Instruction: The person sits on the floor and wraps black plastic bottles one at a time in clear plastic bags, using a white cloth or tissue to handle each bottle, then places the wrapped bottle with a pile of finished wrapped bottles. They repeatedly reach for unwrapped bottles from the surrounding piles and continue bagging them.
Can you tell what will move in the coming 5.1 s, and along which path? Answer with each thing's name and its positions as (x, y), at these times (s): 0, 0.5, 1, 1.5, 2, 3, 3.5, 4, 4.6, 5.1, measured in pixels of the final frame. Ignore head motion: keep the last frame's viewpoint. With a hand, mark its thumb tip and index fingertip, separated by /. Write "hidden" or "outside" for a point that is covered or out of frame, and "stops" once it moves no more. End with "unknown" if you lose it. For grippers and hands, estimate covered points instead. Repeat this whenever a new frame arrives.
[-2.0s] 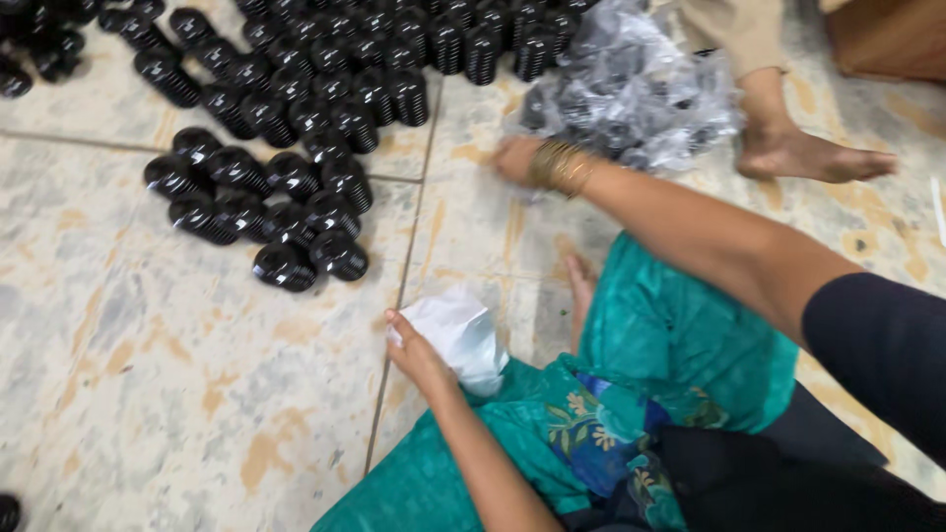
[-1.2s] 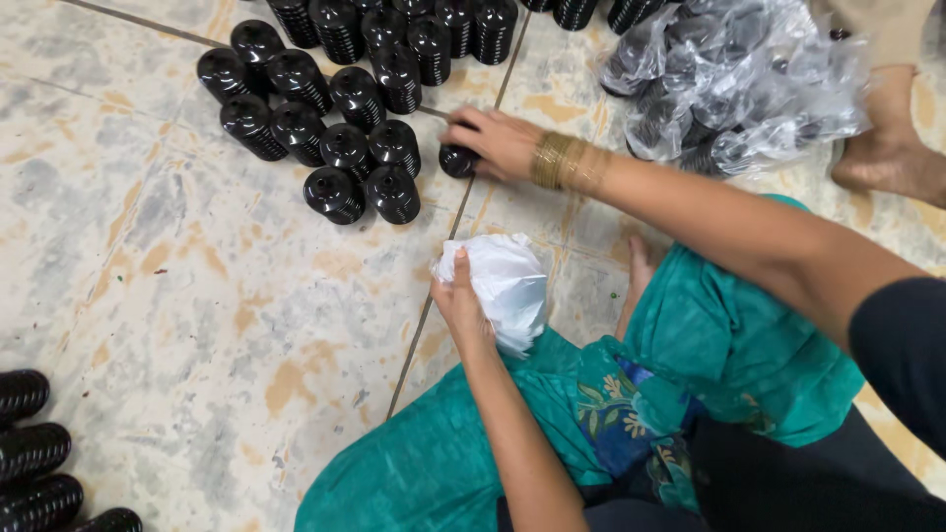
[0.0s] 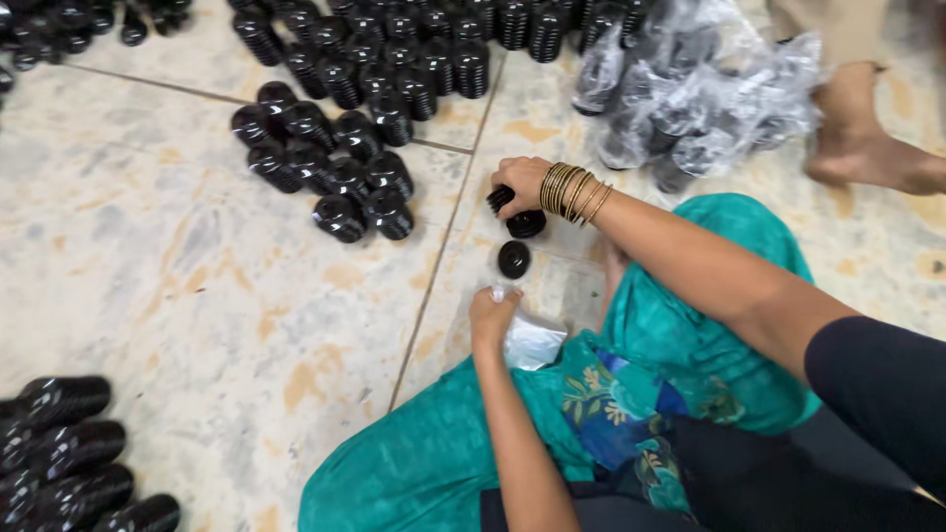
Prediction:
bunch of clear plastic bags: (529, 337) (523, 332) (529, 321) (510, 312) (489, 309) (498, 333) (509, 327) (511, 323) (493, 306) (501, 309)
black ribbed plastic stack: (506, 202) (490, 209) (491, 241) (474, 236) (452, 255) (471, 232) (493, 267) (496, 263) (490, 248) (490, 248)
left hand: (519, 287)/(508, 296) (498, 291)/(477, 289) (501, 273)/(497, 270) (482, 269)/(460, 260) (453, 275)/(425, 260) (463, 297)/(443, 274) (476, 299)/(468, 288) (472, 287)/(469, 282) (462, 272)/(456, 278) (469, 267)/(465, 274)
right hand: (498, 218)/(492, 191) (493, 233)/(491, 202) (488, 258)/(491, 230) (469, 249)/(480, 223) (456, 259)/(469, 248) (489, 244)/(483, 245) (507, 258)/(471, 238) (508, 272)/(476, 251) (489, 248)/(477, 227) (490, 264)/(492, 263)

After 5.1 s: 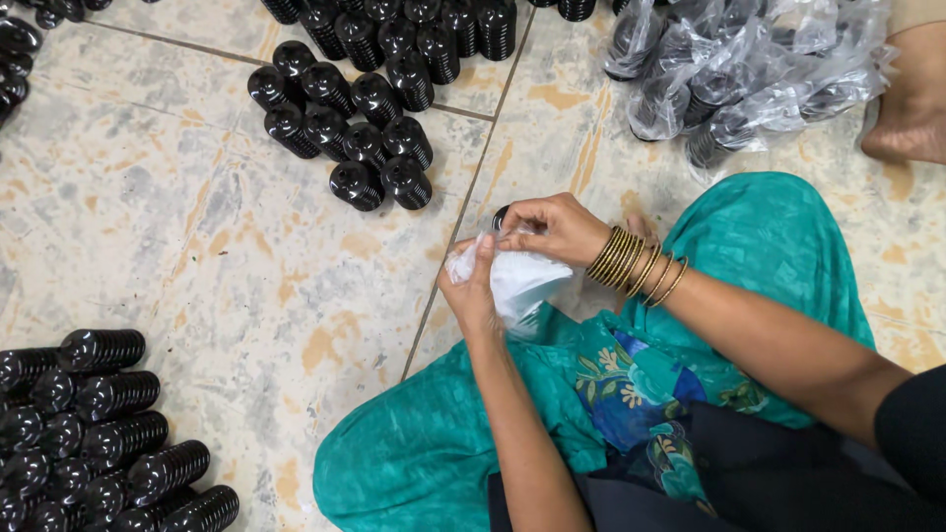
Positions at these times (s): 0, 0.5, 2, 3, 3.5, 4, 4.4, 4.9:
bunch of clear plastic bags: (517, 284) (523, 288) (534, 279) (527, 291) (521, 310) (520, 301) (503, 290) (500, 279)
black ribbed plastic stack: (506, 220) (506, 220) hidden (495, 255) (487, 257) (567, 115) hidden hidden
black ribbed plastic stack: (497, 30) (497, 30) (497, 30) (497, 30) (497, 30) (497, 30) (498, 26) (496, 84)
clear plastic bag: hidden hidden hidden (500, 258) (484, 256) (559, 120) hidden hidden
left hand: (486, 240)/(482, 247) (484, 243)/(487, 250) (481, 236)/(470, 245) (472, 263)/(455, 259) (482, 279)/(461, 269) (486, 274)/(469, 258) (478, 294)/(465, 259) (468, 259)/(458, 252)
right hand: (508, 238)/(509, 236) (510, 225)/(508, 232) (499, 231)/(480, 216) (487, 233)/(475, 224) (495, 280)/(466, 254) (560, 122)/(546, 97) (504, 45)/outside (480, 83)/(485, 57)

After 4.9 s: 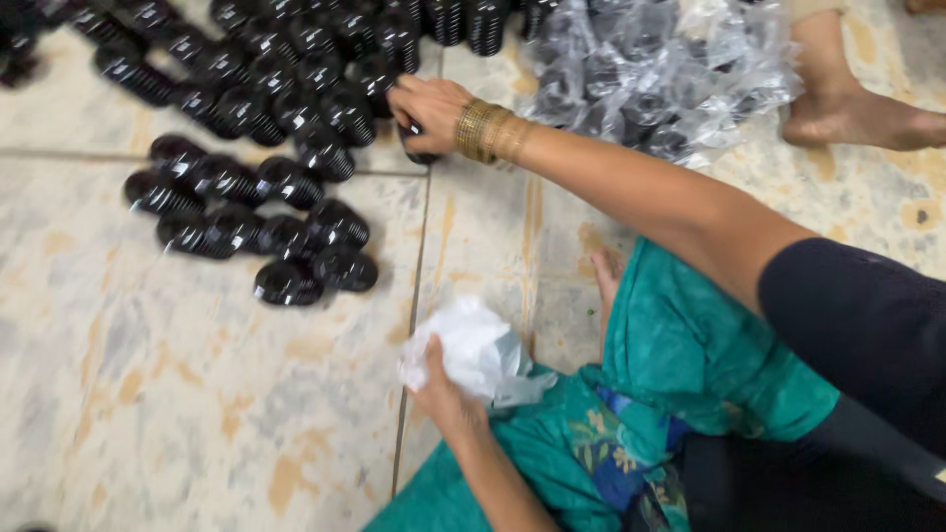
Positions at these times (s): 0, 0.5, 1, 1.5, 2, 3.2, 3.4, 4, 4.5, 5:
bunch of clear plastic bags: (476, 352) (490, 353) (494, 358) (498, 371) (506, 359) (497, 355) (498, 349) (504, 362) (498, 361) (478, 354)
black ribbed plastic stack: (420, 140) (449, 287) (448, 286) (448, 286) (448, 286) (453, 319) (457, 312) (464, 315) (509, 190) hidden
clear plastic bag: hidden hidden hidden (465, 320) (471, 302) (457, 315) (461, 310) (464, 313) (511, 194) hidden
left hand: (436, 340)/(422, 332) (441, 334)/(432, 327) (443, 329)/(438, 324) (433, 343)/(442, 334) (459, 320)/(449, 313) (425, 319)/(416, 320) (426, 314)/(424, 312) (449, 339)/(427, 340) (431, 321)/(436, 322) (411, 329)/(422, 318)
right hand: (403, 146)/(402, 118) (442, 288)/(434, 279) (471, 312)/(467, 305) (464, 286)/(462, 296) (468, 265)/(435, 258) (459, 287)/(426, 297) (462, 291)/(433, 299) (468, 288)/(451, 274) (504, 221)/(475, 195) (437, 220)/(428, 171)

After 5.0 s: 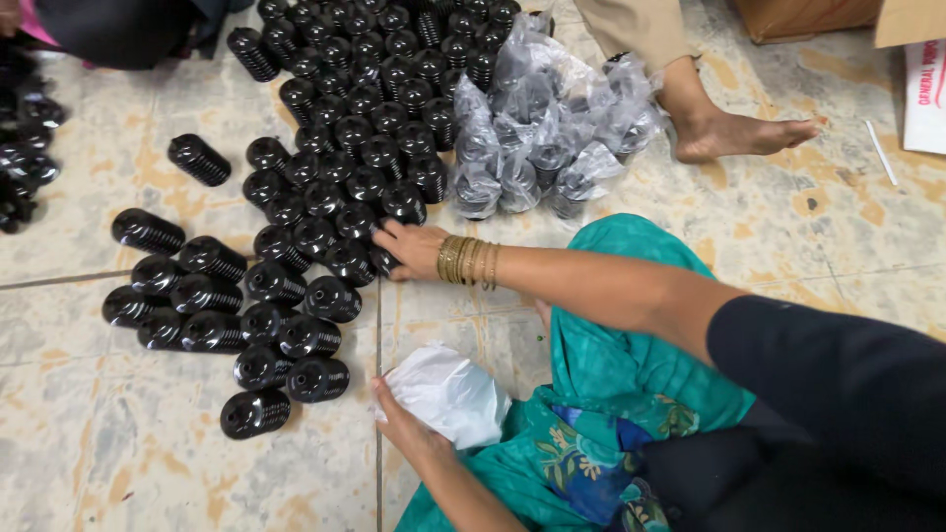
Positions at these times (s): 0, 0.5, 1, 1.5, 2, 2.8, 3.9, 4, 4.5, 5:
bunch of clear plastic bags: (446, 396) (452, 378) (456, 388) (465, 394) (484, 390) (481, 394) (467, 400) (468, 399) (480, 398) (481, 401)
black ribbed plastic stack: (387, 256) (412, 346) (406, 360) (406, 360) (406, 360) (406, 360) (406, 360) (406, 360) (406, 360) (411, 400)
clear plastic bag: hidden hidden hidden (433, 358) (440, 336) (442, 349) (424, 366) (426, 365) (428, 360) (428, 378)
left hand: (378, 382)/(391, 372) (408, 360)/(406, 375) (395, 364)/(395, 372) (396, 367)/(405, 374) (413, 360)/(408, 357) (396, 360)/(399, 369) (382, 373)/(387, 383) (383, 372)/(389, 383) (400, 381)/(390, 387) (414, 388)/(402, 393)
right hand: (392, 280)/(377, 240) (414, 334)/(404, 327) (418, 346)/(416, 342) (409, 334)/(412, 340) (432, 305)/(402, 299) (432, 327)/(408, 326) (418, 344)/(392, 349) (418, 343)/(391, 348) (414, 345)/(397, 337) (430, 386)/(407, 371)

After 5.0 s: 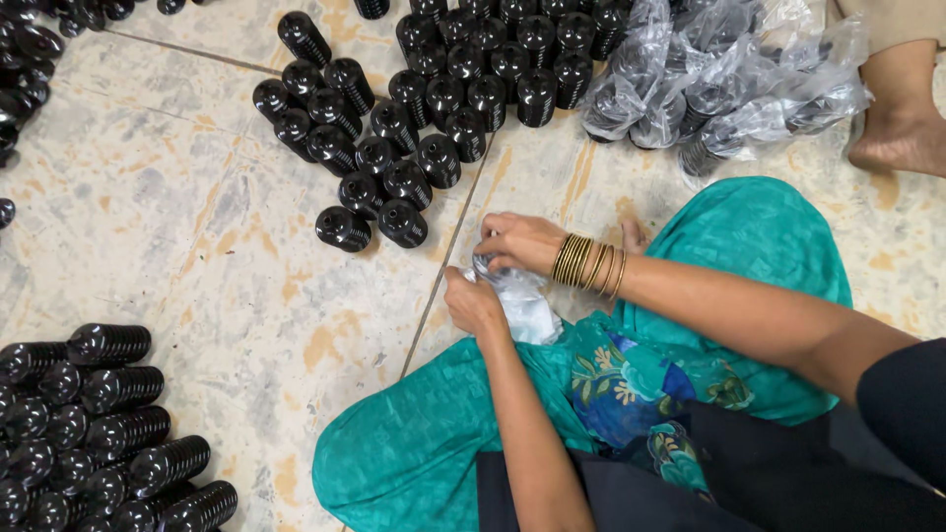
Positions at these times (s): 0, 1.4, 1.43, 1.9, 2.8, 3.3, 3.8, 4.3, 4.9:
bunch of clear plastic bags: (528, 313) (502, 279) (500, 279) (530, 306) (516, 291) (520, 303) (536, 294) (527, 302) (520, 308)
black ribbed plastic stack: (535, 98) (506, 176) (502, 191) (497, 208) stops
clear plastic bag: hidden hidden hidden hidden hidden (538, 240) (529, 235) (501, 250) (498, 255)
left hand: (475, 275)/(462, 276) (451, 255)/(463, 241) (454, 254)/(465, 239) (476, 245)/(473, 239) (477, 249)/(478, 251) (466, 246)/(469, 256) (501, 243)/(497, 241) (472, 249)/(461, 241) (463, 244)/(466, 252)
right hand: (494, 275)/(479, 254) (508, 202)/(499, 168) (507, 211)/(496, 179) (498, 274)/(487, 233) (493, 233)/(499, 234) (501, 243)/(503, 237) (532, 198)/(518, 183) (513, 219)/(486, 199) (504, 229)/(495, 225)

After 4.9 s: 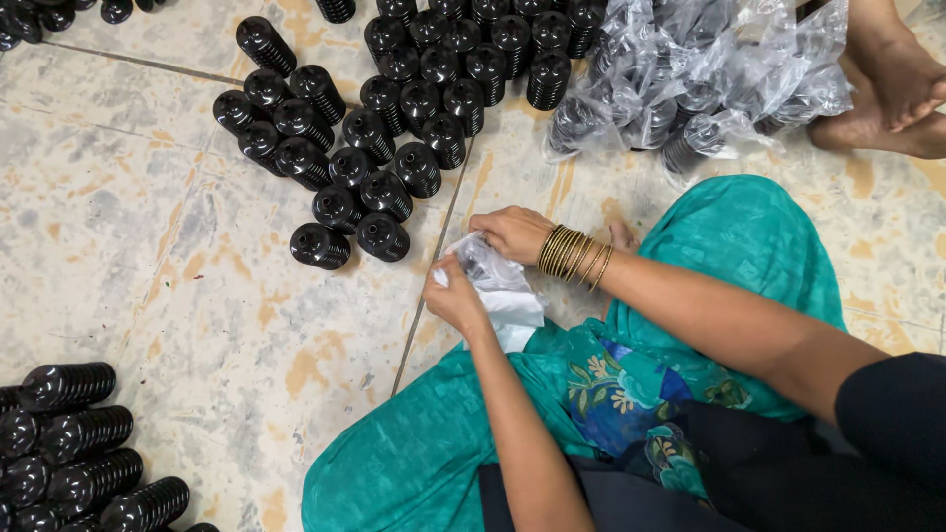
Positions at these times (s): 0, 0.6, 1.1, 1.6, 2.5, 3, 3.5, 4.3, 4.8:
bunch of clear plastic bags: (510, 315) (514, 318) (514, 325) (505, 327) (513, 279) (506, 286) stops
black ribbed plastic stack: (479, 262) (479, 262) (479, 262) (541, 174) hidden hidden hidden hidden hidden
black ribbed plastic stack: (464, 106) (464, 106) (464, 106) (464, 106) (494, 137) (506, 224) stops
clear plastic bag: (485, 262) (478, 251) (485, 259) (535, 183) hidden hidden hidden hidden hidden
left hand: (447, 252)/(451, 261) (456, 270)/(451, 265) (468, 277)/(449, 279) (462, 265)/(454, 269) (462, 269)/(456, 247) (449, 250)/(461, 254) (468, 253)/(469, 261) (465, 250)/(460, 263) (463, 245)/(454, 262)
right hand: (490, 235)/(479, 231) (490, 242)/(484, 227) (481, 229)/(472, 209) (533, 177)/(524, 172) (495, 152)/(474, 111) (491, 202)/(487, 197) (487, 231)/(495, 234) (489, 248)/(496, 253) (489, 250)/(487, 245)

